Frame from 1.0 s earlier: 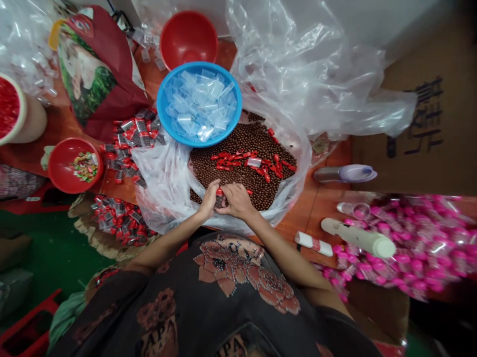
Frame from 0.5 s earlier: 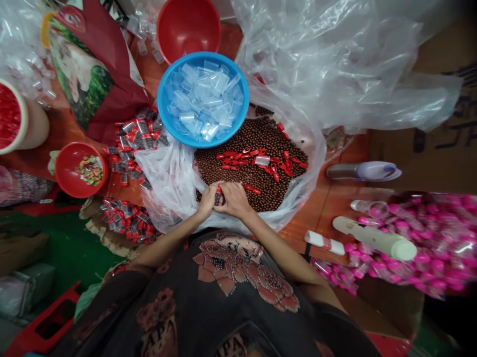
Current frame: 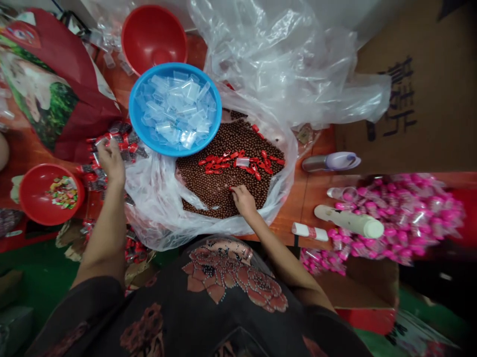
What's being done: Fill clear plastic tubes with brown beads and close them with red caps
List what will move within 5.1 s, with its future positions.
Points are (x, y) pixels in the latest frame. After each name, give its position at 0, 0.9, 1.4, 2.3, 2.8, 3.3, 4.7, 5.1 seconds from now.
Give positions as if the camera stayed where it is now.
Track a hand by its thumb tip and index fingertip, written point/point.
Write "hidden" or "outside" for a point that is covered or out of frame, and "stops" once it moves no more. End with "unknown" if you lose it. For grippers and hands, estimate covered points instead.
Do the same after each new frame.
clear plastic tube: (242, 162) (223, 193) (246, 194) (249, 200) (248, 203) (247, 206) (246, 207) (281, 170)
red cap: hidden (260, 205) (259, 208) (263, 197) (256, 197) (249, 199) (246, 196) (288, 150)
right hand: (232, 193)/(229, 188) (266, 200)/(269, 194) (264, 211)/(260, 206) (264, 201)/(263, 192) (259, 203)/(256, 194) (251, 211)/(248, 195) (242, 213)/(253, 189) (282, 188)/(351, 154)

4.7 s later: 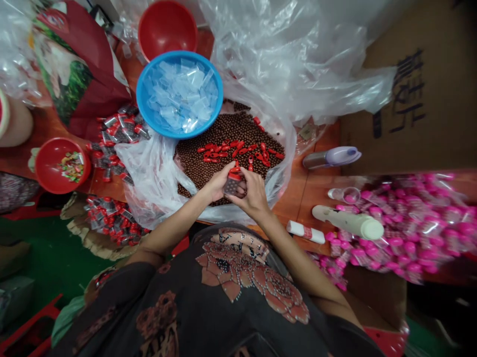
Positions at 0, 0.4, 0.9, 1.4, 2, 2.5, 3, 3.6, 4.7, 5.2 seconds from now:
clear plastic tube: (233, 185) (258, 133) (242, 135) (228, 173) (193, 184) hidden hidden hidden hidden hidden
red cap: (235, 176) (265, 112) (246, 114) (228, 161) (193, 174) hidden hidden hidden hidden hidden
clear plastic tube: hidden hidden hidden hidden hidden hidden hidden (203, 182) (239, 171) (225, 177)
clear plastic tube: hidden hidden hidden hidden hidden hidden hidden (242, 172) (252, 187) hidden
left hand: (235, 160)/(247, 176) (249, 74)/(293, 102) (239, 81)/(277, 102) (226, 150)/(238, 158) (185, 164)/(191, 168) (169, 116)/(172, 108) (188, 123)/(190, 116) (207, 184)/(210, 180) (241, 172)/(241, 169) (228, 180)/(228, 176)
right hand: (230, 193)/(241, 166) (260, 154)/(315, 102) (244, 171)/(271, 140) (225, 180)/(227, 153) (197, 192)/(199, 170) (236, 172)/(236, 163) (234, 173)/(235, 163) (241, 171)/(240, 169) (253, 185)/(250, 182) (250, 173)/(248, 168)

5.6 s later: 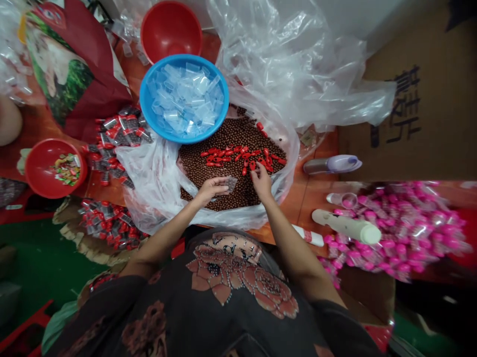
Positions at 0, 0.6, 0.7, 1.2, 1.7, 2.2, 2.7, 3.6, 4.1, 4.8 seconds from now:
clear plastic tube: (229, 183) (244, 186) (245, 186) (238, 184) (244, 193) (250, 193) (246, 192) (241, 200) (239, 200) (214, 199)
red cap: (253, 166) (250, 180) (251, 180) (251, 187) (256, 190) (266, 185) (253, 191) (243, 192) (239, 191) (214, 190)
left hand: (229, 187)/(230, 179) (242, 190)/(245, 181) (243, 190)/(246, 181) (236, 190)/(238, 181) (243, 198)/(245, 189) (247, 199)/(249, 190) (247, 196)/(249, 189) (241, 185)/(249, 188) (239, 181)/(243, 191) (211, 180)/(217, 194)
right hand: (252, 171)/(254, 162) (253, 186)/(250, 177) (256, 185)/(253, 175) (250, 185)/(250, 186) (247, 190)/(246, 188) (263, 191)/(260, 176) (254, 197)/(250, 182) (252, 193)/(254, 182) (233, 205)/(238, 184) (210, 206)/(214, 187)

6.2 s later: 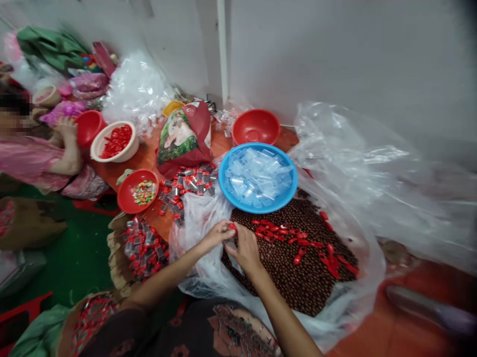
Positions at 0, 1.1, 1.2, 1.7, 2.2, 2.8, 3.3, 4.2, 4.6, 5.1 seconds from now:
clear plastic tube: hidden (259, 241) (263, 249) (299, 271) (307, 285) (304, 282) (313, 290) (314, 308) (304, 302) (304, 305)
red cap: hidden (301, 255) (302, 254) (337, 288) (342, 307) (336, 290) (328, 293) (321, 298) (312, 294) (309, 293)
left hand: (236, 230)/(235, 225) (265, 236)/(256, 231) (270, 246)/(259, 244) (307, 269)/(299, 266) (310, 279)/(303, 275) (303, 280)/(303, 275) (313, 292)/(313, 283) (322, 289)/(320, 292) (311, 283)/(315, 279) (307, 279)/(314, 287)
right hand: (227, 240)/(234, 221) (303, 271)/(304, 261) (301, 261)/(305, 251) (333, 297)/(340, 284) (342, 321)/(339, 300) (335, 301)/(322, 288) (339, 302)/(327, 284) (305, 314)/(316, 290) (331, 308)/(332, 298) (291, 309)/(309, 279)

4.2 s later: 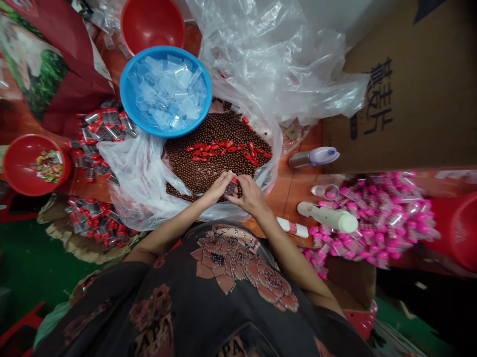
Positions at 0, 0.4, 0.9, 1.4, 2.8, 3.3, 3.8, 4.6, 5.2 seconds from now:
clear plastic tube: (232, 188) (227, 189) (224, 190) (201, 193) hidden hidden hidden hidden hidden
red cap: (235, 179) (230, 180) (227, 180) (201, 185) hidden hidden hidden hidden hidden
clear plastic tube: hidden hidden hidden hidden (205, 169) (197, 186) (223, 181) (238, 180) (230, 183)
red cap: hidden hidden hidden hidden (219, 170) (249, 164) (255, 188) (262, 186) (242, 175)
left hand: (232, 172)/(236, 177) (227, 173)/(234, 171) (224, 171)/(233, 176) (200, 177)/(208, 176) (208, 171)/(211, 161) (204, 183)/(203, 180) (224, 182)/(225, 179) (238, 183)/(241, 179) (232, 187)/(234, 182)
right hand: (227, 195)/(232, 176) (240, 182)/(243, 176) (216, 197)/(224, 170) (195, 199)/(200, 182) (214, 170)/(213, 172) (242, 164)/(241, 164) (251, 192)/(251, 188) (259, 191)/(255, 189) (241, 184)/(242, 175)

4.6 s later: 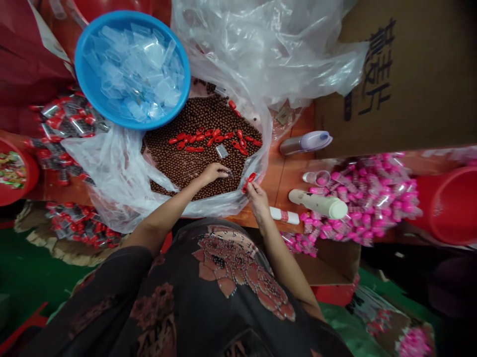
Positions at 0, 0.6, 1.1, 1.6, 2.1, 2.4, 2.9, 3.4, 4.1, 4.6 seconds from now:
clear plastic tube: (227, 173) (217, 178) (217, 180) (218, 183) (221, 181) (220, 181) (217, 175) (206, 170) (212, 172) (213, 173)
red cap: (250, 178) (228, 169) (227, 175) (225, 175) (225, 172) (222, 170) (220, 164) (206, 160) (218, 168) (220, 169)
left hand: (227, 176)/(230, 171) (219, 183)/(221, 176) (218, 183)/(220, 177) (218, 186)/(223, 176) (220, 185)/(221, 174) (217, 181)/(219, 171) (217, 178)/(218, 160) (204, 176)/(206, 153) (217, 183)/(222, 164) (218, 182)/(224, 165)
right hand: (248, 184)/(244, 181) (227, 179)/(229, 168) (229, 179)/(235, 176) (226, 184)/(224, 170) (215, 194)/(224, 167) (219, 192)/(223, 165) (240, 170)/(237, 157) (225, 179)/(222, 177) (224, 165)/(224, 158) (228, 168)/(228, 155)

